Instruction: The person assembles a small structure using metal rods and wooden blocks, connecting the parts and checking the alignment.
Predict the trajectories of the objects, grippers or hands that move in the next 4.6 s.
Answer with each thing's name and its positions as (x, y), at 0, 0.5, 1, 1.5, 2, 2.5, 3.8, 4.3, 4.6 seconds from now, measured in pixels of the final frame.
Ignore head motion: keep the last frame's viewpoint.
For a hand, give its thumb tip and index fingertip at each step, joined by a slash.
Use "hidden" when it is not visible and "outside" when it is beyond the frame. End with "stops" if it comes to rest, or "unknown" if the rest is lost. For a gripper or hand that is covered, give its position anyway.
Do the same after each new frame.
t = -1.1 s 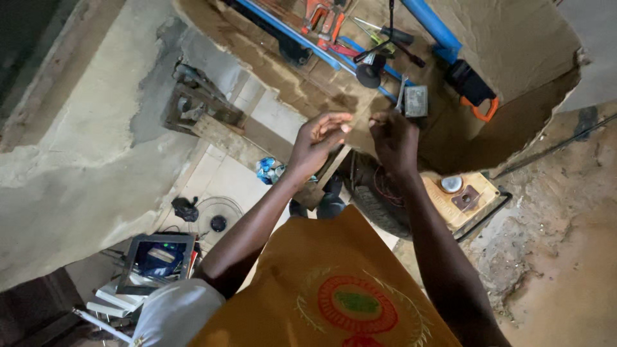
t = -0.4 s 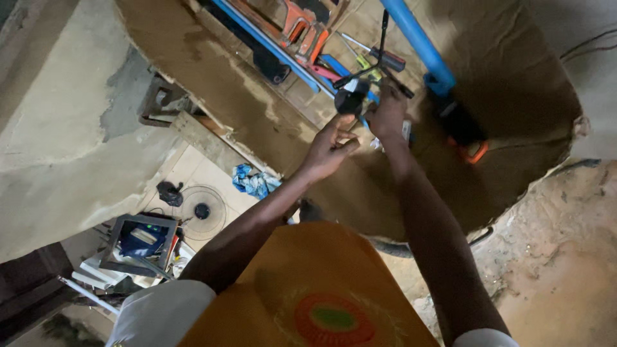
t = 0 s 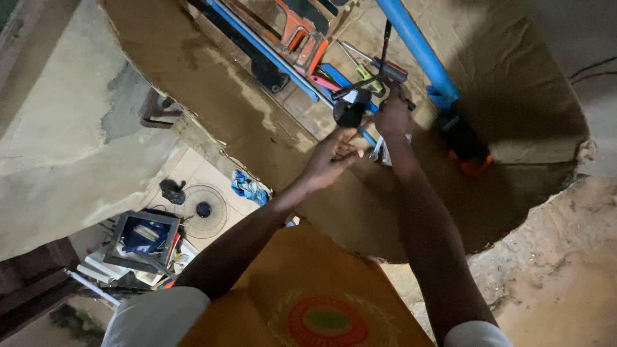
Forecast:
black Y-shaped socket wrench: (381, 76) (373, 89) (343, 106) (214, 185) (133, 262) (108, 344) outside outside outside
left hand: (359, 155)/(355, 132) (354, 154)/(348, 132) (330, 146)/(329, 131) (264, 165)/(269, 158) (188, 199)/(211, 185) (185, 254)/(184, 243) outside outside outside
right hand: (382, 104)/(395, 76) (379, 109)/(385, 98) (367, 124)/(364, 106) (287, 166)/(286, 146) (222, 220)/(201, 202) (194, 275)/(187, 265) outside outside outside

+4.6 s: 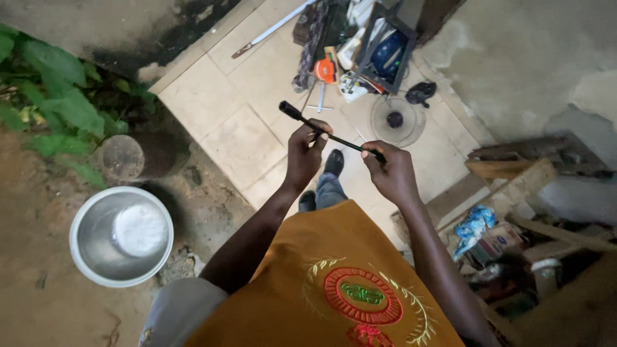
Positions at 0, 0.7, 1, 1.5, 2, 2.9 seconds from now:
black Y-shaped socket wrench: (328, 135) (334, 101) (330, 74) (314, 23) (328, 5) (347, 14)
left hand: (326, 136)/(328, 132) (335, 101)/(339, 93) (334, 69)/(336, 64) (316, 8)/(317, 8) (328, 7)/outside (326, 10)/(327, 3)
right hand: (365, 154)/(366, 149) (359, 121)/(351, 122) (351, 97)/(346, 103) (337, 60)/(332, 58) (344, 36)/(339, 41) (346, 40)/(344, 47)

